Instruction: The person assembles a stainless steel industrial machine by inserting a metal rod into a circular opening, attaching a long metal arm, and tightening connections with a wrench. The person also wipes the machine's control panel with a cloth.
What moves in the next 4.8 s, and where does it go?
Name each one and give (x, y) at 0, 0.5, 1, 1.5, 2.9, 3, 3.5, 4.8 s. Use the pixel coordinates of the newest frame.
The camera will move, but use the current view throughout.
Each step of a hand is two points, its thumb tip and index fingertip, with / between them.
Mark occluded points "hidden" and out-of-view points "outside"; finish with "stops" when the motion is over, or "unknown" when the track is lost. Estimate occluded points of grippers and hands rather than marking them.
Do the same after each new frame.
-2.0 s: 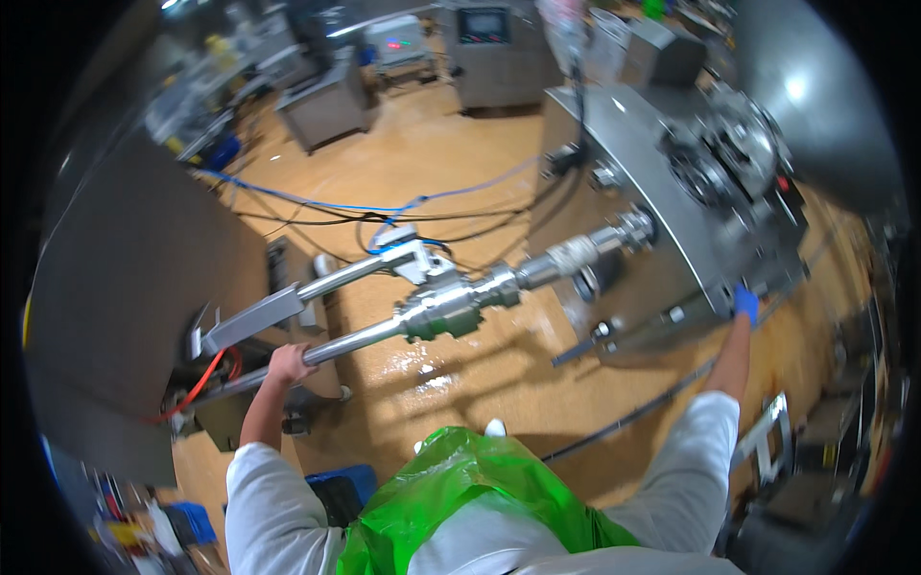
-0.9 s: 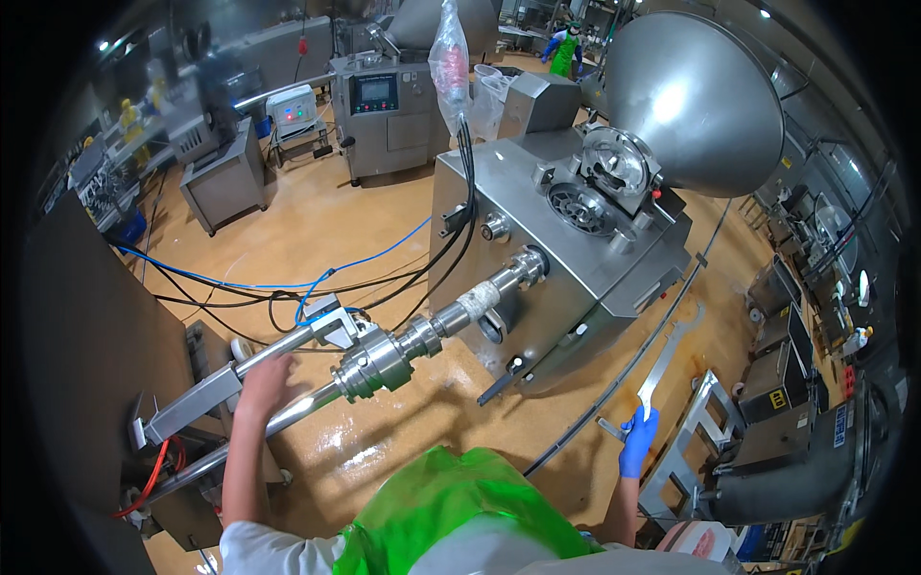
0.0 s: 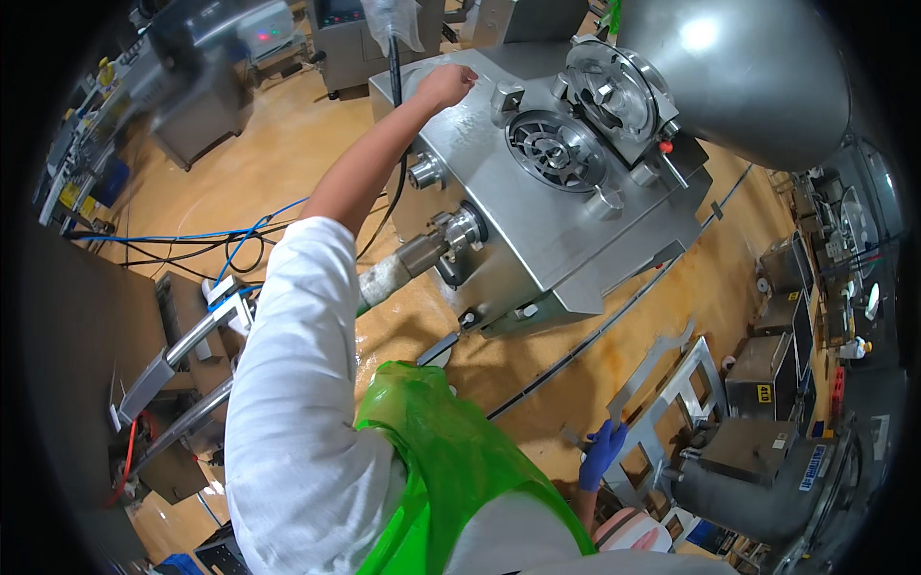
long steel hook wrench: (627, 390) hidden hidden hidden (392, 444) (369, 448) (283, 433) (277, 413)
left hand: (468, 87)/(473, 79) (495, 68)/(511, 59) (470, 66)/(466, 61) (492, 40)/(485, 43) (256, 394)/(230, 368) (252, 400)/(223, 371) (260, 387)/(238, 335) (254, 366)/(246, 323)
right hand: (610, 423)/(609, 422) (600, 440)/(598, 444) (605, 433)/(605, 439) (588, 425)/(586, 430) (427, 504)/(427, 485) (405, 504)/(403, 485) (321, 470)/(306, 449) (279, 459)/(273, 435)

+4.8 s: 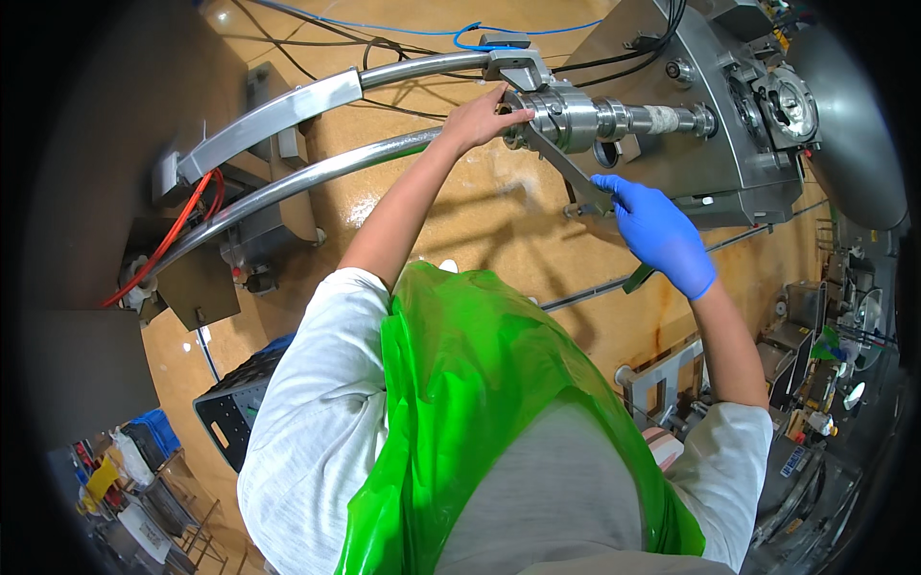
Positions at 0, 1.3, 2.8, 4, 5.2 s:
long steel hook wrench: (567, 170) (563, 178) (573, 167) hidden (544, 145)
slotted steel coupling nut: (612, 119) (612, 119) (612, 119) (594, 125) (579, 165)
left hand: (534, 118)/(502, 83) (344, 175)/(333, 158) (346, 183)/(332, 157) (576, 157)/(571, 163) unknown
right hand: (619, 205)/(601, 181) (610, 214)/(589, 187) (613, 224)/(603, 194) (550, 197)/(546, 194) (546, 190)/(543, 184)

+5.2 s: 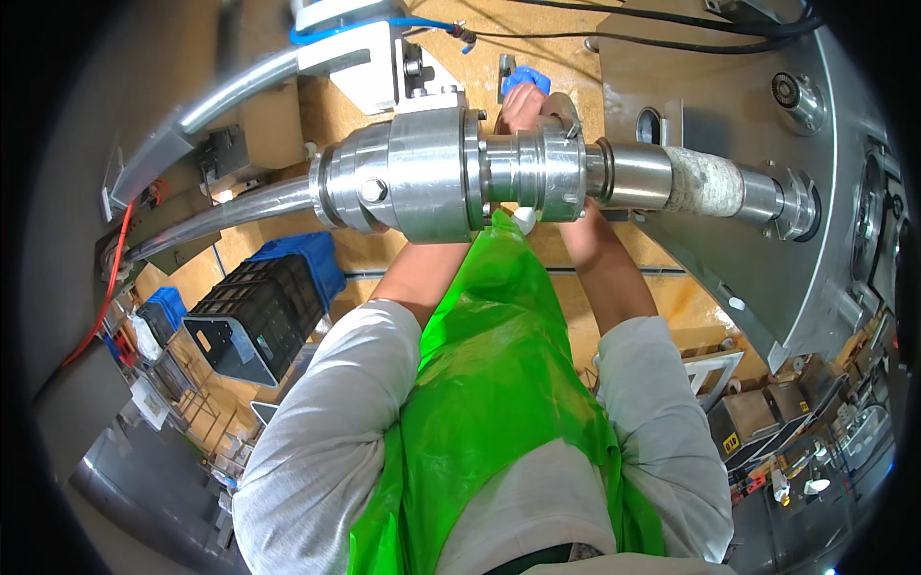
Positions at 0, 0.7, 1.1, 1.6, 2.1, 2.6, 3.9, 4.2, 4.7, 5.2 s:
long steel hook wrench: (554, 108) (548, 103) (547, 101) (555, 86) (556, 96) (560, 98) (540, 177) (523, 183) (552, 309) (417, 319)
slotted steel coupling nut: (561, 174) (554, 168) (548, 170) (560, 157) (571, 159) (575, 155) (558, 159) (546, 159) (551, 189) (551, 189)
right hand: (537, 170)/(539, 159) (529, 157)/(530, 147) (537, 162)/(536, 153) (547, 152)/(545, 142) (525, 164)/(520, 153) (532, 181)/(523, 171) (507, 207)/(509, 208) (515, 200)/(516, 201) (580, 366)/(578, 369) (467, 403)/(472, 381)

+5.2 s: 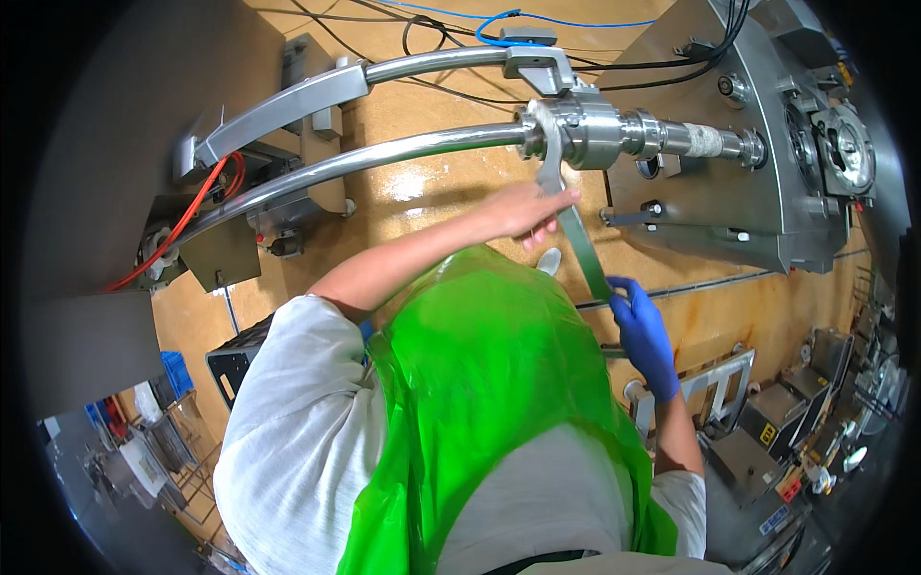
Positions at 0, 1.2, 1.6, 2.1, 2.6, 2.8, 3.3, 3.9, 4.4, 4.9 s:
long steel hook wrench: (574, 230) (557, 218) (549, 212) (543, 219) (544, 220) (547, 222) (539, 223) (538, 220) (515, 237) (611, 263)
left hand: (583, 194)/(548, 230) (519, 157)/(510, 101) (355, 183)/(342, 169) (350, 185)/(339, 170) (345, 184)/(338, 169) (347, 182)/(335, 167) (341, 182)/(333, 170) (341, 181)/(331, 172) (501, 231)/(512, 198) (635, 253)/(640, 249)
right hand: (616, 301)/(611, 288) (576, 298)/(583, 240) (570, 290)/(575, 237) (551, 296)/(560, 254) (549, 294)/(554, 261) (552, 291)/(558, 255) (547, 296)/(551, 257) (542, 290)/(550, 255) (546, 314)/(548, 284) (579, 281)/(576, 280)

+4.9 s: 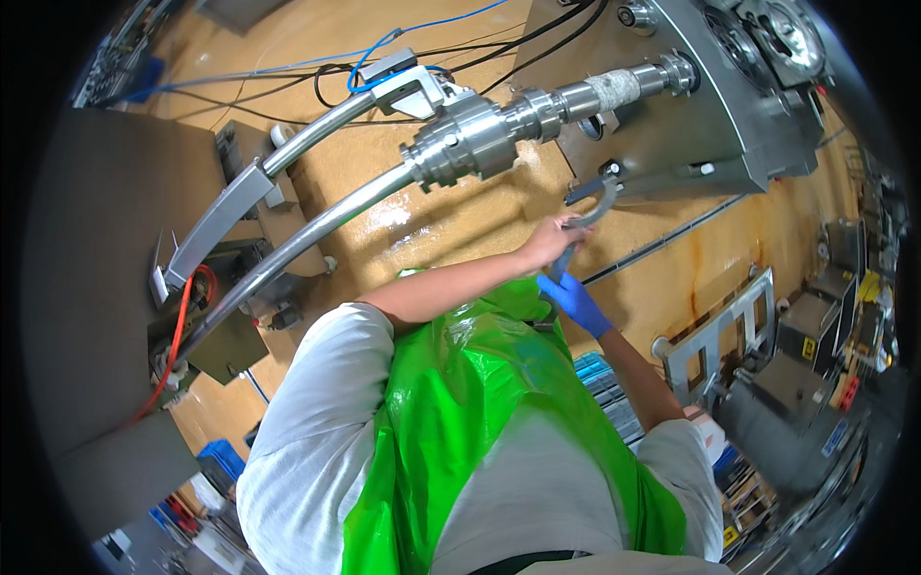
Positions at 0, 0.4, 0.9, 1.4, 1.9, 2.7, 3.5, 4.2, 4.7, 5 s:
long steel hook wrench: (567, 252) (537, 191) (523, 174) (512, 185) (527, 173) (528, 170) (530, 173) (612, 239) (519, 247) (494, 248)
slotted steel coupling nut: (541, 115) (541, 115) (533, 119) (514, 133) (540, 116) stops
left hand: (586, 234)/(592, 228) (550, 164)/(543, 167) (529, 157)/(529, 157) (510, 169)/(509, 163) (536, 157)/(536, 155) (538, 155)/(537, 167) (533, 150)/(535, 166) (602, 205)/(615, 223) (404, 210)/(384, 178) (298, 262)/(277, 240)
right hand: (540, 280)/(539, 279) (535, 207)/(539, 222) (511, 177)/(503, 174) (487, 200)/(483, 197) (517, 189)/(516, 189) (517, 195)/(513, 189) (523, 190)/(523, 189) (639, 277)/(637, 286) (560, 300)/(561, 294) (522, 296)/(528, 290)

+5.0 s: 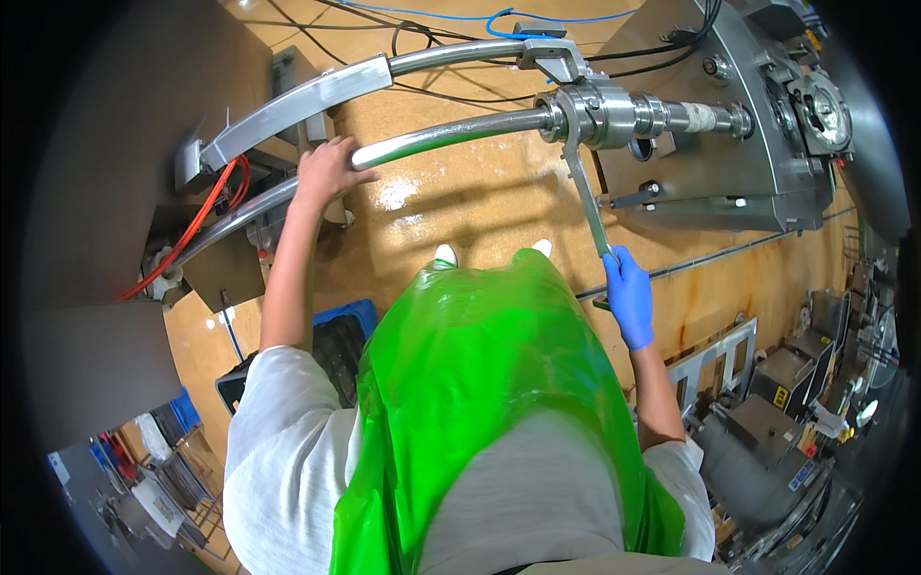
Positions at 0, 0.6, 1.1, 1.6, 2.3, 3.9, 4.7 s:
long steel hook wrench: (590, 210) (582, 209) (571, 204) (567, 204) (567, 203) hidden hidden
left hand: (375, 175)/(355, 147) (323, 188)/(308, 180) (320, 189)/(309, 178) (316, 192)/(308, 182) (316, 192)/(308, 179) (406, 305)/(382, 285) (416, 324)/(395, 302)
right hand: (609, 257)/(609, 255) (596, 261)/(598, 259) (578, 255)/(582, 249) (579, 259)/(582, 249) (577, 257)/(579, 246) (787, 204)/(787, 208) (783, 198)/(785, 207)

